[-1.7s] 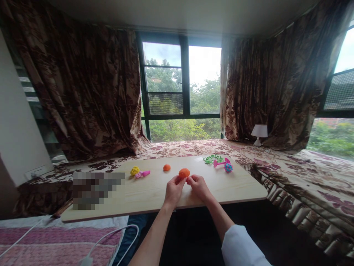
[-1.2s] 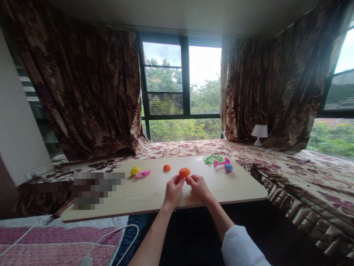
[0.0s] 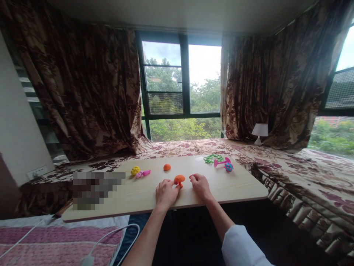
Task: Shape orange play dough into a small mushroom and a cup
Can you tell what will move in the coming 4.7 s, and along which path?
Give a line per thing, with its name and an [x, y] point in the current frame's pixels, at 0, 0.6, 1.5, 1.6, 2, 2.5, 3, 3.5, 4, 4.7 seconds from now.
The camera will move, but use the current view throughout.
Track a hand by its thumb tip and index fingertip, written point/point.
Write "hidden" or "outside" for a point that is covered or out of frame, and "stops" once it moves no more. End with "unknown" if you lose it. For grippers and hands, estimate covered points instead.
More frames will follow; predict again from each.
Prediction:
orange play dough mushroom: [179, 180] [191, 169] [189, 167] [181, 169] [174, 177] [179, 171] [180, 172] [179, 173] stops
left hand: [180, 185]/[177, 184] [177, 181]/[178, 176] [179, 176]/[178, 172] [176, 174]/[178, 171] [173, 175]/[174, 169] [179, 178]/[180, 173] [180, 179]/[181, 175] [179, 179]/[181, 175] stops
right hand: [192, 177]/[188, 179] [192, 178]/[188, 179] [190, 169]/[190, 167] [184, 174]/[181, 171] [183, 177]/[180, 173] [183, 175]/[182, 173] [183, 177]/[181, 176] [183, 177]/[180, 176] [182, 178]/[179, 174] [181, 180]/[178, 175]

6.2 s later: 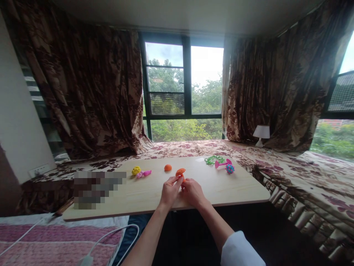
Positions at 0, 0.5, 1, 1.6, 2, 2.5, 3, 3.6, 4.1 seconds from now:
orange play dough mushroom: [180, 174] [182, 175] [180, 176] [179, 175] [180, 175] [177, 182] [176, 184] stops
left hand: [183, 179]/[184, 177] [184, 181]/[184, 178] [183, 181]/[184, 178] [181, 180]/[182, 177] [183, 181]/[184, 178] [177, 186]/[177, 187] [175, 189]/[175, 186] [173, 192]/[176, 191] [173, 192]/[175, 192]
right hand: [185, 188]/[180, 189] [186, 187]/[183, 188] [186, 185]/[183, 187] [185, 187]/[181, 187] [186, 186]/[183, 187] [191, 183]/[186, 182] [187, 189]/[180, 187] [186, 192]/[179, 190] [184, 192]/[178, 192]

